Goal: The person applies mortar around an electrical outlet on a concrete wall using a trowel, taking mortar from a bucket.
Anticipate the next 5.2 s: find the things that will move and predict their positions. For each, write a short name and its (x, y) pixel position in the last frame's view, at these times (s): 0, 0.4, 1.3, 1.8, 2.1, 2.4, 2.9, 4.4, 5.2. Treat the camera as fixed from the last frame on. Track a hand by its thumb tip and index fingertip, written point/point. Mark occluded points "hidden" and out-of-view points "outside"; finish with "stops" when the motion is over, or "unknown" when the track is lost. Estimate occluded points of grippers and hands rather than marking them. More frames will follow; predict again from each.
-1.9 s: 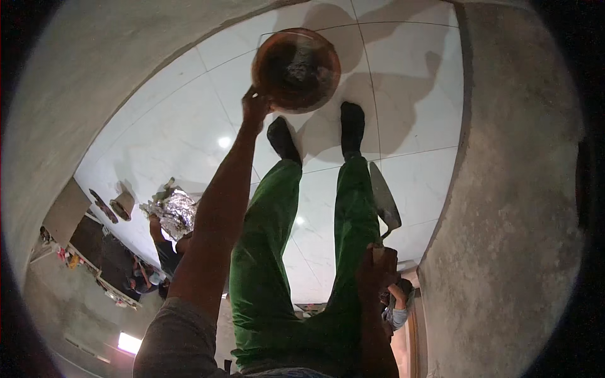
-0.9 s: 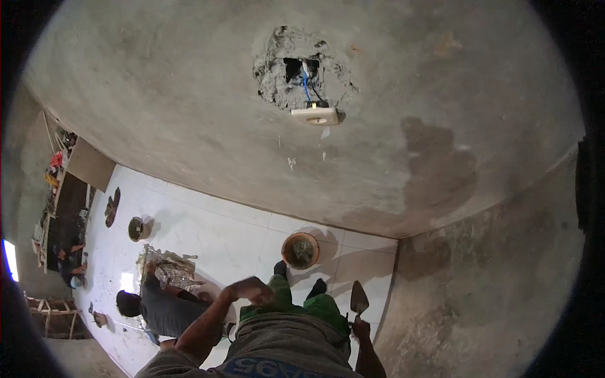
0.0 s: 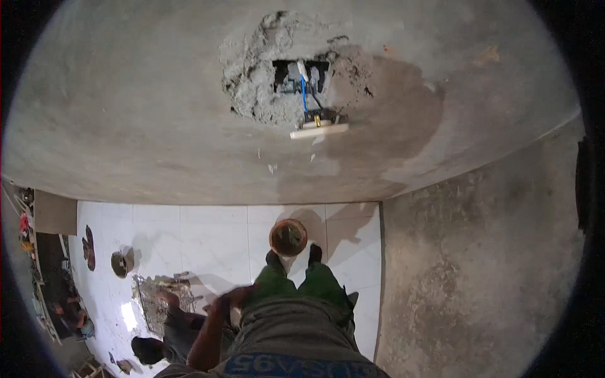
wooden-handled trowel: (353, 301) (366, 277) (373, 268) (357, 267) (354, 269) (355, 267) (351, 265) (377, 266) (372, 262)
white electrical outlet: (319, 128) (319, 128) (278, 134) (272, 149) (246, 158) (255, 134) (218, 151) (333, 115) (264, 128)
left hand: (247, 276)/(251, 279) (297, 172)/(305, 165) (262, 133)/(286, 146) (249, 132)/(269, 160) (258, 112)/(272, 154) (240, 111)/(258, 150) (216, 140)/(232, 172) (344, 140)/(324, 128) (263, 145)/(289, 145)
right hand: (353, 298)/(353, 301) (357, 290)/(357, 293) (362, 280)/(361, 284) (351, 280)/(350, 283) (346, 281)/(347, 284) (345, 279)/(347, 282) (342, 281)/(348, 282) (365, 284)/(365, 285) (370, 278)/(370, 280)

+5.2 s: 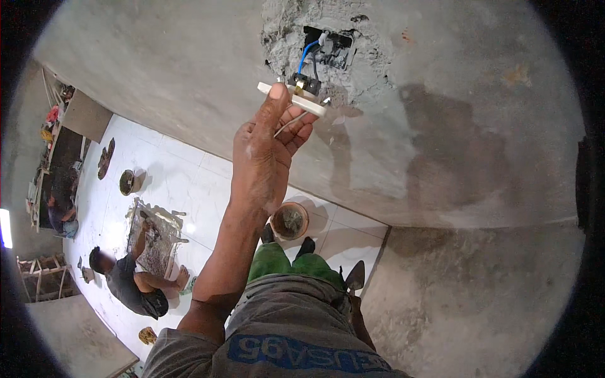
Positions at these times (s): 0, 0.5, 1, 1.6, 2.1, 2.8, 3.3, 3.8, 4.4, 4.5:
wooden-handled trowel: (355, 278) (358, 263) (364, 224) (344, 262) (325, 289) (325, 308) (388, 174) (321, 154) (323, 148) (327, 147)
white electrical outlet: (296, 97) (255, 82) (249, 69) hidden hidden (351, 109) stops
left hand: (267, 88)/(298, 104) (224, 72)/(257, 94) (219, 55)/(246, 78) (244, 77)/(260, 73) (260, 141)/(247, 71) (236, 274)/(238, 272) (223, 260)/(225, 253) (217, 309)/(218, 309) (209, 279)/(212, 279) (208, 278)/(211, 278)
right hand: (346, 292)/(346, 294) (343, 285)/(350, 284) (355, 254)/(360, 257) (341, 283)/(343, 288) (308, 309)/(316, 311) (309, 320)/(310, 328) (369, 211)/(374, 207) (333, 182)/(342, 180) stops

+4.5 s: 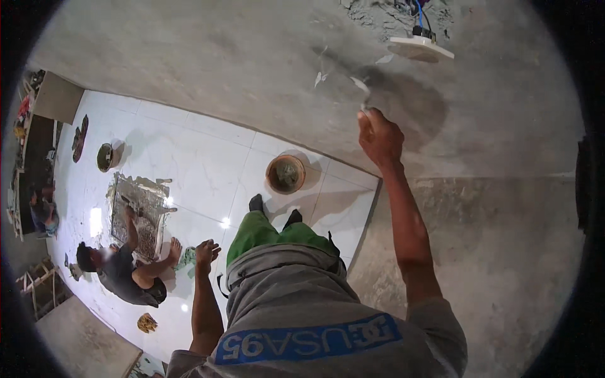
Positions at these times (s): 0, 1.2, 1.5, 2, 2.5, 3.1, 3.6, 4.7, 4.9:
wooden-handled trowel: (357, 83) (315, 189) (302, 182) (298, 186) (295, 190) (293, 190) (299, 193) (292, 181) (291, 179)
left hand: (212, 241)/(213, 241) (245, 230)/(243, 229) (266, 190)/(259, 185) (277, 175)/(276, 174) (281, 178)/(281, 176) (256, 222)/(255, 222) (254, 256)/(244, 251) (246, 205)/(249, 202) (249, 201)/(251, 198)
right hand: (361, 115)/(366, 117) (328, 212)/(335, 212) (321, 194)/(324, 190) (304, 182)/(304, 176) (304, 205)/(308, 202) (304, 207)/(308, 207) (308, 210)/(313, 211) (310, 190)/(307, 189) (317, 186)/(317, 186)

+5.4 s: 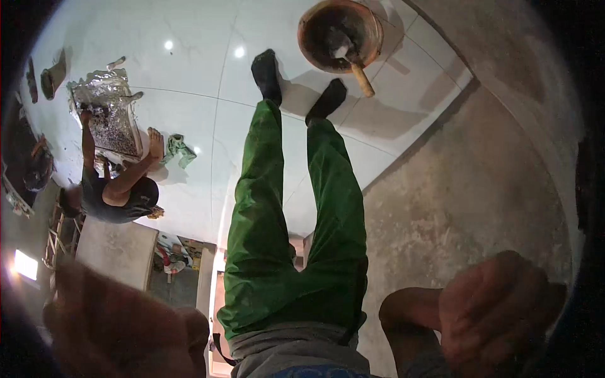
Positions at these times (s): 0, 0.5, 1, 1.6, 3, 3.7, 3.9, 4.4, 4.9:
left hand: (188, 256)/(194, 195) (235, 187)/(232, 160) (293, 74)/(278, 58) (285, 57)/(282, 46) (204, 254)/(212, 231) (181, 287)/(184, 275) (105, 352)/(105, 346) unknown

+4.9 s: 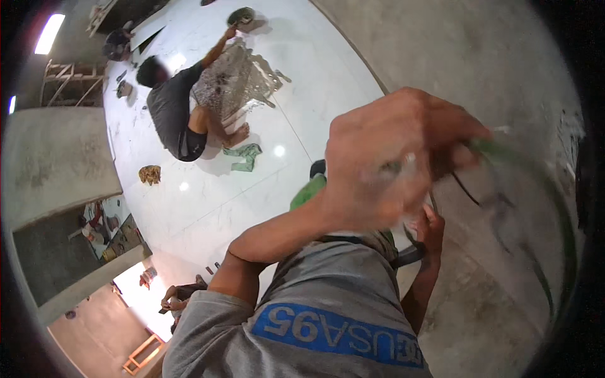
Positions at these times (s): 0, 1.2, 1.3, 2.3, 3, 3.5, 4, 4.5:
green-framed eyeglasses: (477, 184) (386, 195) (384, 191) (370, 200) (370, 202) (367, 199) (376, 194) (369, 200)
left hand: (461, 148)/(465, 137) (377, 159)/(394, 159) (388, 166)/(403, 166) (382, 170)/(381, 170) (384, 179)/(381, 180) (371, 179)/(376, 179) (367, 192)/(371, 186) (362, 197)/(370, 193)
right hand: (417, 207)/(414, 206) (372, 216)/(369, 221) (375, 200)/(364, 201) (356, 210)/(357, 183) (359, 210)/(357, 188) (373, 206)/(364, 195) (366, 205)/(361, 189) (365, 205)/(360, 188)

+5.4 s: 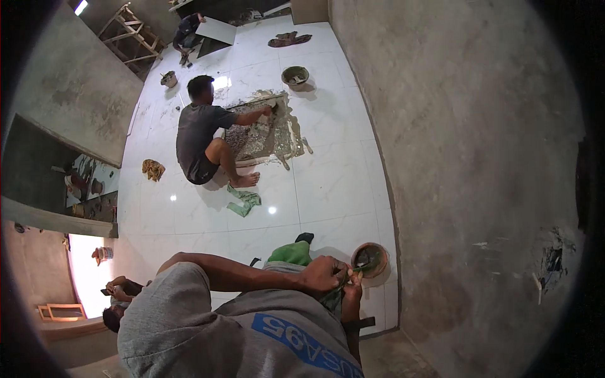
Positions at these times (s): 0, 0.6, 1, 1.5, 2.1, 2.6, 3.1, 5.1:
wooden-handled trowel: (362, 267) (362, 267) (362, 267) (362, 267) (362, 267) (362, 267) (366, 262) (386, 276)
green-framed eyeglasses: (346, 278) (346, 249) (355, 236) (426, 327) hidden hidden hidden hidden
left hand: (347, 272)/(344, 274) (352, 240)/(350, 244) (365, 204)/(363, 208) (375, 292)/(378, 278) (328, 323)/(398, 299) (350, 233)/(350, 233) (361, 252)/(362, 237) (359, 248)/(360, 247)
right hand: (356, 275)/(346, 264) (374, 273)/(373, 269) (362, 266)/(364, 270) (433, 366)/(454, 359) unknown

